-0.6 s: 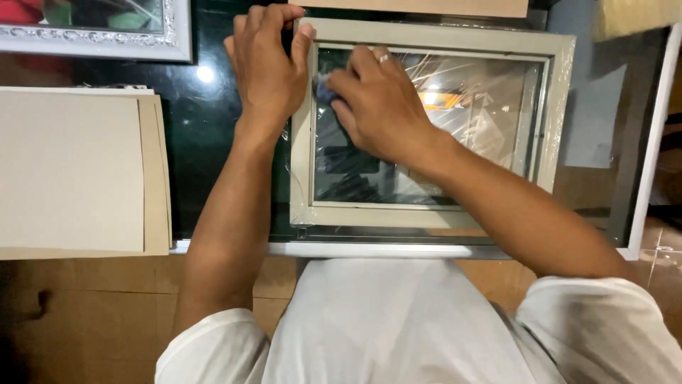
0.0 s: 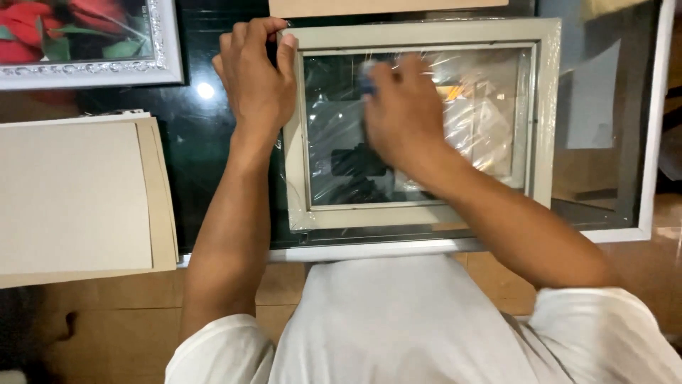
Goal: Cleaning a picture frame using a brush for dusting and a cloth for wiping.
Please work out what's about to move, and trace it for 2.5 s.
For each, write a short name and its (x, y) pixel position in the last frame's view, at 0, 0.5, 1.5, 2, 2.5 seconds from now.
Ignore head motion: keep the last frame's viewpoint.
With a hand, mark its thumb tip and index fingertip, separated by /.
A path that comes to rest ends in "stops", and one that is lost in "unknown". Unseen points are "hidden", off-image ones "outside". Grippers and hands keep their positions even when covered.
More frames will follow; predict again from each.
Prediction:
small blue cleaning brush: (369, 78) (518, 63) (399, 142) (328, 122) (434, 89)
right hand: (369, 98)/(371, 77) (522, 75)/(528, 58) (408, 153)/(399, 135) (327, 139)/(322, 124) (435, 95)/(440, 79)

